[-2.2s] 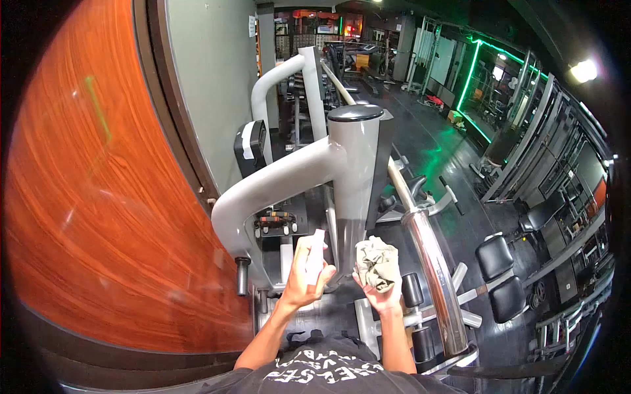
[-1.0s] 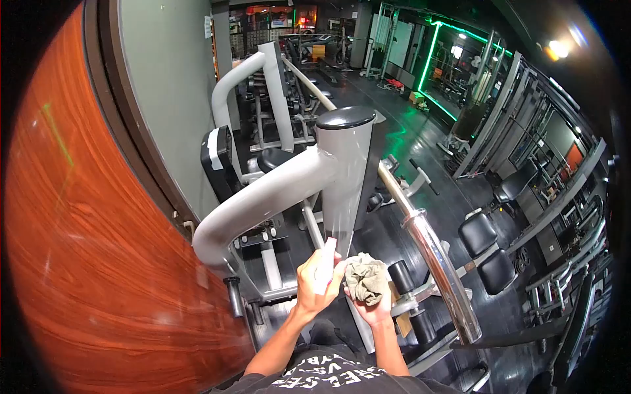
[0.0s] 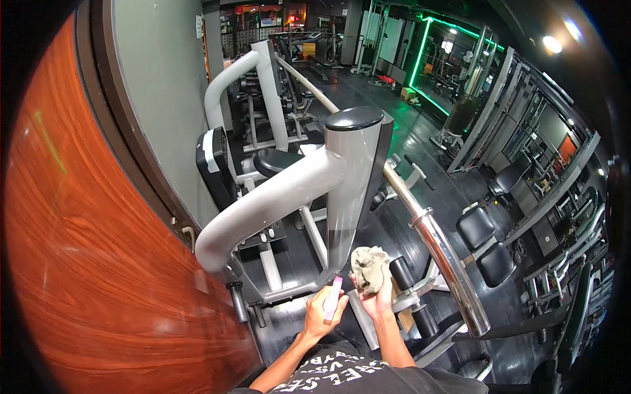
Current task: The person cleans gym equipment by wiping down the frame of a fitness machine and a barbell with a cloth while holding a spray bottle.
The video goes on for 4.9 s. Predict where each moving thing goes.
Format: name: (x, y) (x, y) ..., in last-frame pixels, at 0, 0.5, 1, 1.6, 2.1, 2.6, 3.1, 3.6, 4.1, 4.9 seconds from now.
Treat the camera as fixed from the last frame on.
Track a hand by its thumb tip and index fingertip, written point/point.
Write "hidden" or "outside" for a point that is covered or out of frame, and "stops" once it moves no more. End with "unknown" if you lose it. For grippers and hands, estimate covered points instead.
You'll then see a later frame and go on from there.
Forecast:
pink and white spray bottle: (332, 299) (331, 312) (319, 300) (326, 296) (295, 295) (257, 314) (217, 318) (178, 332) (194, 354) (199, 348)
beige cleaning cloth: (369, 269) (371, 121) (393, 164) (398, 155) (355, 200) (335, 114) (293, 150) (213, 211) (203, 260) (235, 323)
left hand: (345, 295)/(339, 290) (344, 310)/(343, 302) (336, 296)/(333, 288) (345, 292)/(341, 283) (314, 289)/(310, 282) (278, 308)/(272, 298) (232, 306)/(227, 300) (187, 316)/(182, 311) (201, 340)/(194, 333) (209, 335)/(203, 330)
right hand: (385, 261)/(370, 252) (364, 144)/(382, 115) (383, 175)/(400, 153) (386, 163)/(392, 148) (356, 214)/(358, 191) (336, 130)/(334, 111) (298, 159)/(295, 149) (211, 221)/(211, 213) (200, 279)/(191, 268) (240, 317)/(228, 314)

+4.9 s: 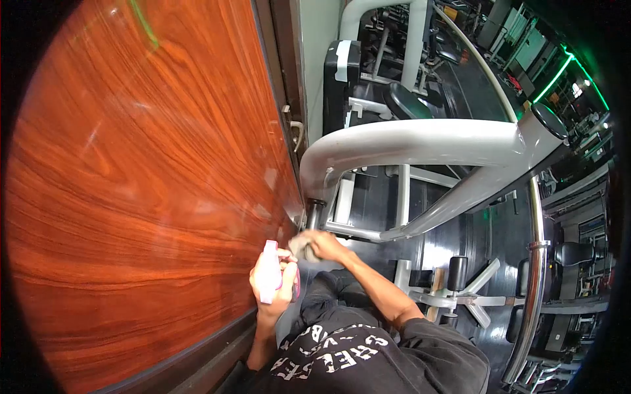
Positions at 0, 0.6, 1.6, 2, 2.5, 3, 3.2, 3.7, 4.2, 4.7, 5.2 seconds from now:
pink and white spray bottle: (270, 273) (270, 257) (354, 275) (353, 274) (350, 271) (360, 277) (360, 275) (355, 273) (353, 271) stops
beige cleaning cloth: (304, 246) (321, 234) (549, 174) (497, 163) (492, 181) (570, 141) (569, 146) (525, 172) (566, 144) (479, 205) (533, 188)
left hand: (292, 261)/(287, 253) (288, 243)/(284, 238) (379, 273)/(381, 260) (381, 271)/(380, 259) (376, 269)/(374, 256) (386, 276)/(386, 264) (386, 274)/(386, 260) (383, 272)/(382, 255) (378, 269)/(377, 258) (375, 266)/(373, 255) (377, 268)/(375, 250)
right hand: (312, 242)/(301, 234) (329, 234)/(322, 225) (537, 178)/(560, 169) (494, 182)/(502, 151) (492, 192)/(509, 170) (554, 138)/(577, 135) (557, 145)/(587, 153) (516, 182)/(540, 165) (557, 150)/(574, 136) (475, 209)/(489, 202) (522, 182)/(544, 183)

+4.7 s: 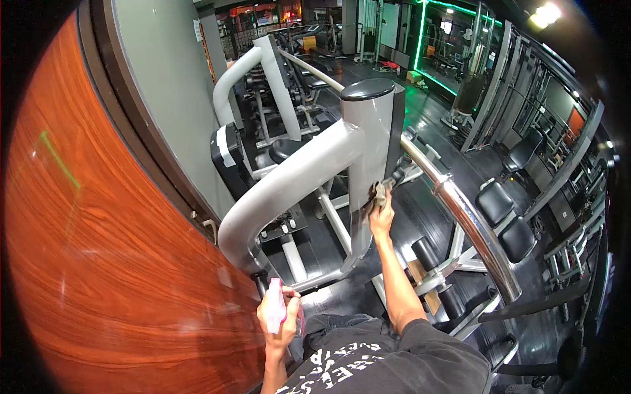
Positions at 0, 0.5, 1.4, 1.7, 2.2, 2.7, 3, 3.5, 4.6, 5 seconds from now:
beige cleaning cloth: (380, 194) (395, 149) (363, 107) (356, 202) (348, 185) (367, 122) (337, 190) (329, 141) (330, 150) (344, 182)
right hand: (378, 199)/(386, 185) (383, 153)/(402, 136) (366, 123)/(370, 91) (358, 210)/(363, 189) (352, 199)/(350, 180) (373, 131)/(373, 107) (346, 196)/(340, 176) (337, 155)/(327, 135) (333, 157)/(332, 136) (352, 181)/(358, 167)

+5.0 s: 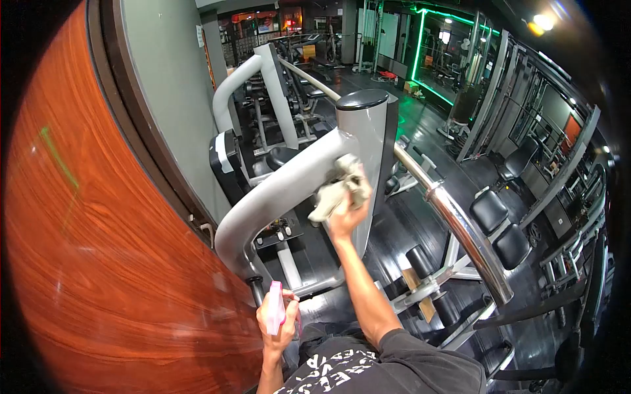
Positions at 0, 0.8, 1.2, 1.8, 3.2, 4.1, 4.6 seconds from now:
pink and white spray bottle: (275, 308) (273, 311) (266, 310) (260, 305) (271, 292) (282, 297) (277, 296)
beige cleaning cloth: (339, 188) (321, 193) (365, 164) (294, 201) (327, 145) (311, 146) (322, 151)
left hand: (294, 299)/(290, 293) (291, 300)/(286, 294) (283, 297)/(279, 292) (276, 293)/(274, 290) (288, 282)/(283, 280) (299, 289)/(295, 283) (295, 286)/(289, 278)
right hand: (347, 187)/(353, 174) (330, 186)/(333, 180) (351, 164)/(355, 151) (304, 195)/(300, 180) (326, 158)/(324, 135) (316, 152)/(310, 138) (330, 157)/(321, 138)

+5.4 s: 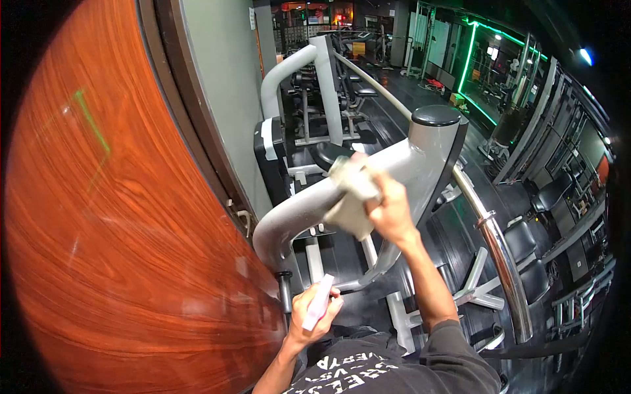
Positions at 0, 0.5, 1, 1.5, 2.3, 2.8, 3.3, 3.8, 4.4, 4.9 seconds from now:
pink and white spray bottle: (318, 302) (315, 304) (292, 295) (294, 301) (299, 303) (304, 307) (318, 312) (316, 310) (298, 308) (303, 316)
beige cleaning cloth: (352, 195) (379, 157) (364, 162) (264, 209) (386, 182) (421, 177) (381, 207) (392, 204) (356, 195) (397, 193)
left hand: (340, 298)/(336, 292) (335, 297)/(331, 289) (314, 285)/(309, 281) (316, 290)/(312, 287) (320, 293)/(316, 290) (326, 298)/(322, 294) (341, 305)/(336, 300) (339, 303)/(334, 299) (318, 296)/(315, 293) (321, 304)/(317, 298)
right hand: (370, 194)/(358, 163) (389, 178)/(372, 157) (374, 177)/(371, 148) (278, 207)/(277, 195) (389, 195)/(392, 174) (412, 183)/(427, 170) (389, 205)/(381, 202) (396, 198)/(390, 212) (356, 212)/(354, 186) (388, 201)/(404, 186)

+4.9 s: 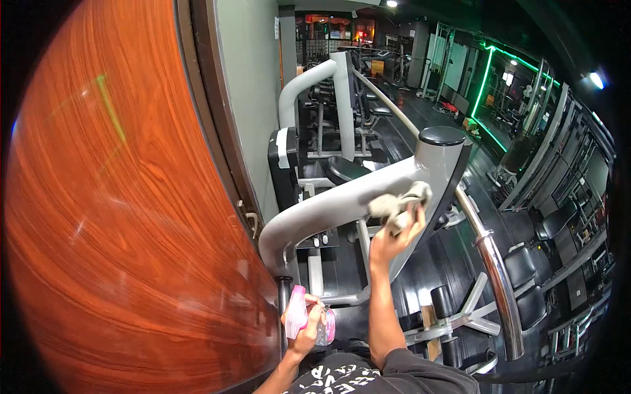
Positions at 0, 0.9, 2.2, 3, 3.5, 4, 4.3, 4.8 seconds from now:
pink and white spray bottle: (300, 314) (261, 314) (249, 318) (264, 313) (300, 300) (294, 300) (282, 296) (252, 303)
beige cleaning cloth: (400, 206) (313, 191) (258, 282) (320, 274) (306, 251) (392, 223) (438, 182) (324, 206)
left hand: (319, 304)/(316, 299) (274, 299)/(269, 297) (263, 307)/(259, 305) (278, 302)/(275, 300) (319, 292)/(315, 288) (314, 291)/(310, 289) (300, 287)/(298, 286) (266, 289)/(262, 288)
right hand: (391, 213)/(407, 199) (314, 204)/(308, 192) (261, 285)/(260, 283) (321, 274)/(320, 266) (315, 238)/(307, 235) (404, 214)/(400, 214) (422, 193)/(431, 178) (340, 217)/(327, 205)

